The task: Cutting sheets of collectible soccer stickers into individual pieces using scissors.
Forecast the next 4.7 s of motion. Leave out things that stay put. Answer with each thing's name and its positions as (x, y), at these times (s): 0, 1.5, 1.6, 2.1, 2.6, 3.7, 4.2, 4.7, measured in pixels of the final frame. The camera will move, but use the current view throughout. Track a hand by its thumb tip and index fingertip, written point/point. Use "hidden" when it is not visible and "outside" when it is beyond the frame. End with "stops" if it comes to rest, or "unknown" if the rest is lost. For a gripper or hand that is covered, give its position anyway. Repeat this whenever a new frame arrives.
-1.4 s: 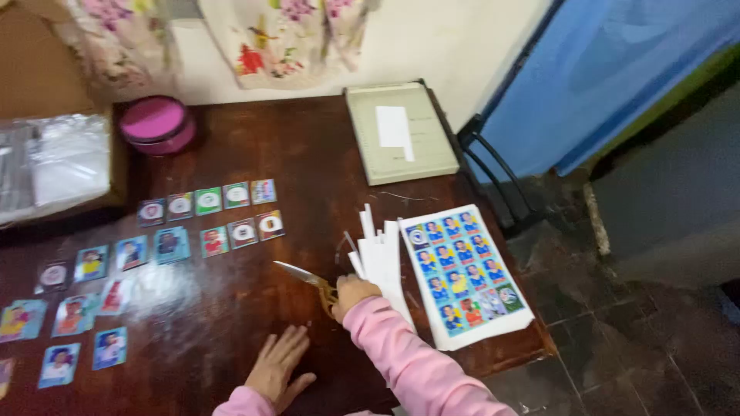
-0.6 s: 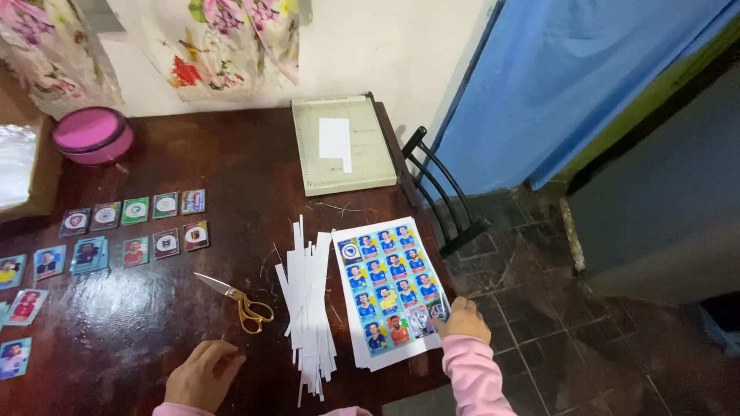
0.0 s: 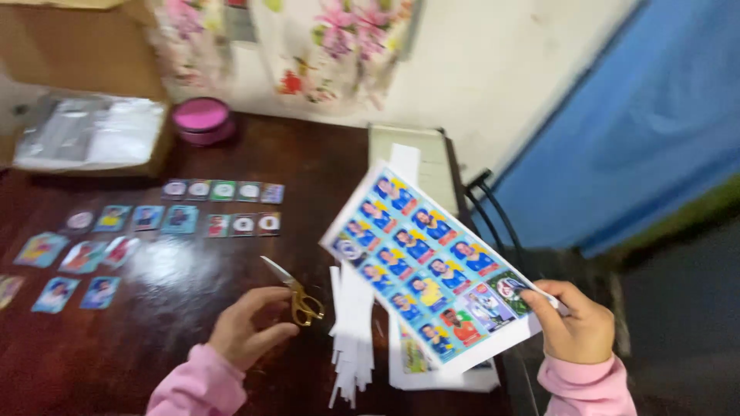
gold-handled scissors: (294, 288) (303, 308) (304, 313) (281, 323) (280, 327) (287, 324) (289, 321) (283, 324)
sticker sheet of blue-shirted players: (428, 272) (97, 262) (102, 260) (99, 258) (96, 258) (86, 262) (87, 269) (116, 273)
left hand: (293, 332)/(288, 301) (149, 322)/(152, 319) (162, 311)/(167, 308) (198, 309)/(197, 298) (195, 315)/(195, 301) (196, 315)/(187, 296) (194, 315)/(194, 305) (199, 332)/(198, 316)
right hand: (526, 294)/(533, 286) (306, 348)/(303, 343) (301, 352)/(302, 350) (279, 380)/(282, 373) (285, 379)/(279, 375) (277, 387)/(288, 382) (282, 379)/(290, 380) (283, 373)/(288, 377)

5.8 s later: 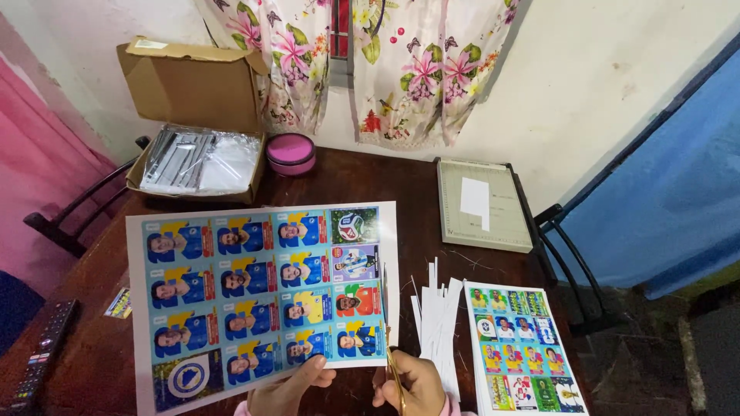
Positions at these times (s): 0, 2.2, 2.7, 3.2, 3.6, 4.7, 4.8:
gold-handled scissors: (388, 344) (402, 344) (407, 336) (417, 325) (435, 329) (440, 257) (426, 315)
sticker sheet of blue-shirted players: (266, 300) hidden hidden (311, 313) (349, 319) (313, 219) (293, 209)
right hand: (387, 386)/(371, 366) (388, 362)/(390, 363) (387, 355)/(397, 360) (400, 354)/(403, 355) (423, 352)/(426, 366) (426, 311)/(425, 313) (427, 354)/(424, 354)

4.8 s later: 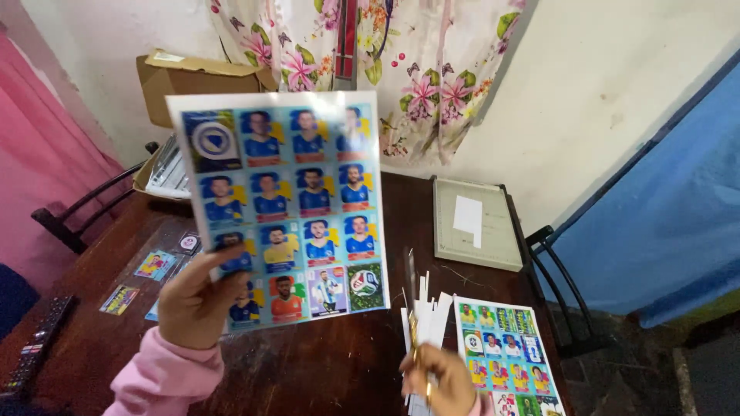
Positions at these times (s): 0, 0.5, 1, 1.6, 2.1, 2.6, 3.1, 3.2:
gold-handled scissors: (413, 326) (408, 343) (404, 346) stops
sticker sheet of blue-shirted players: (289, 214) (308, 214) (298, 221) (292, 217) (289, 219) (291, 242) (297, 248) (295, 252)
left hand: (247, 283)/(245, 252) (261, 281)/(258, 249) (251, 290)/(248, 257) (248, 293)/(245, 261) (248, 293)/(244, 263) (246, 310)/(241, 278) (247, 316)/(246, 284) (247, 316)/(246, 284)
right hand: (412, 364)/(409, 365) (414, 406)/(400, 398) (421, 407)/(396, 401) (405, 408)/(402, 406) (398, 406)/(404, 411) (418, 407)/(402, 411) (415, 403)/(400, 403) (411, 405)/(402, 406)

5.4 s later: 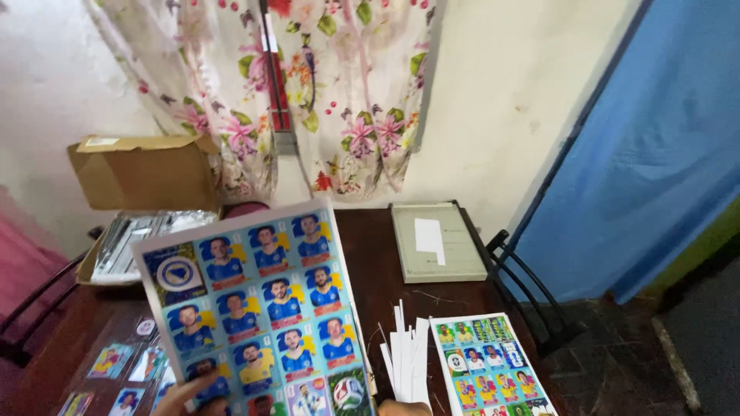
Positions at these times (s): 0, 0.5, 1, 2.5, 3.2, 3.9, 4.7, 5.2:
gold-handled scissors: (371, 381) (368, 377) (371, 374) (400, 378) (395, 383) (407, 366) (429, 325) (390, 254)
sticker sheet of blue-shirted players: (261, 324) (258, 332) hidden (313, 361) (304, 366) (317, 373) (326, 373) (313, 348)
left hand: outside/(219, 396) (214, 392)/(224, 376) unknown
right hand: (375, 414)/outside (370, 406)/(390, 415) (372, 415)/(391, 415) (390, 402)/(384, 391) (380, 409)/(388, 408) (393, 399)/(390, 388) (415, 356)/(422, 363) (395, 307)/(398, 300)

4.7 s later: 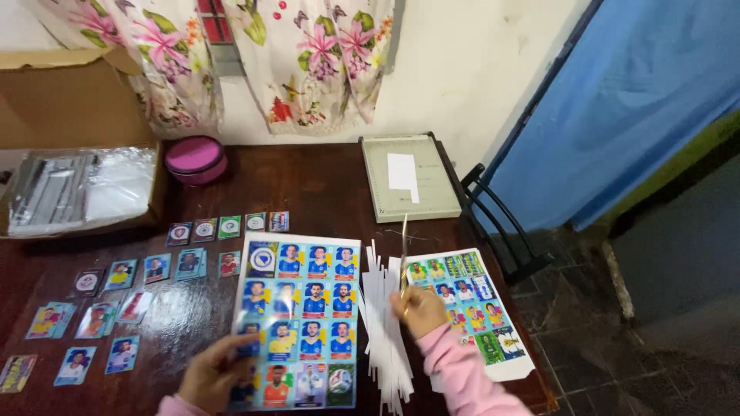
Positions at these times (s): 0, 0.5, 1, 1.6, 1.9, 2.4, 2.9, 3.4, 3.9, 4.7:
gold-handled scissors: (404, 268) (362, 198) (407, 207) (399, 334) (400, 338) (399, 338) (398, 339) (397, 340) (396, 339) (392, 334)
sticker sheet of blue-shirted players: (298, 320) (279, 303) (276, 272) (245, 260) (245, 264) (244, 268) (244, 268) (242, 270) (241, 268) (232, 269)
left hand: (253, 365)/(256, 340) (173, 326)/(181, 308) (215, 343)/(213, 329) (180, 340)/(174, 314) (180, 347)/(173, 320) (178, 353)/(171, 324) (176, 355)/(171, 326) (174, 356)/(167, 329) stops
right hand: (390, 299)/(396, 305) (368, 255)/(371, 247) (392, 261)/(393, 259) (417, 400)/(400, 384) (424, 403)/(399, 392) (424, 402)/(397, 391) (423, 402)/(398, 391) (423, 404)/(398, 392) (421, 408)/(398, 394) (400, 404)/(401, 395)

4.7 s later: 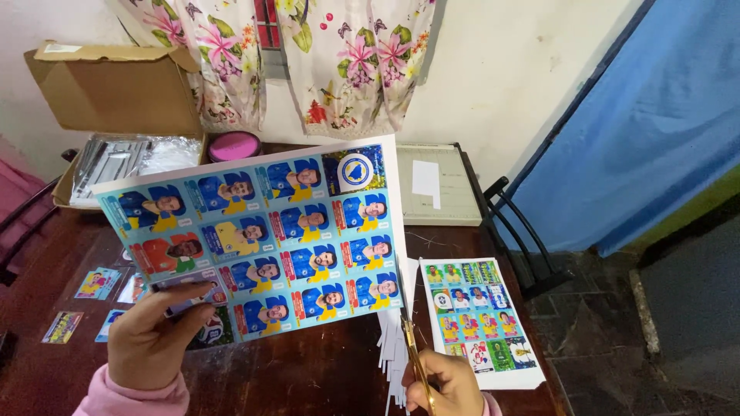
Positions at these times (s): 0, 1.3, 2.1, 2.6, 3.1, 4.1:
gold-handled scissors: (407, 325) (404, 332) (412, 341) (409, 340) (407, 338) (413, 334)
sticker sheet of blue-shirted players: (268, 245) (289, 283) (285, 287) (284, 287) (287, 305) (292, 310)
left hand: (210, 316)/(204, 289) (214, 338)/(219, 313) (215, 345)/(216, 323) (215, 343)/(214, 322) (212, 360)/(220, 341) (218, 355)/(232, 334)
right hand: (409, 389)/(411, 385) (420, 378)/(398, 376) (406, 378)/(410, 378) (394, 377)/(414, 377) (395, 367)/(401, 362) (398, 366)/(404, 364)

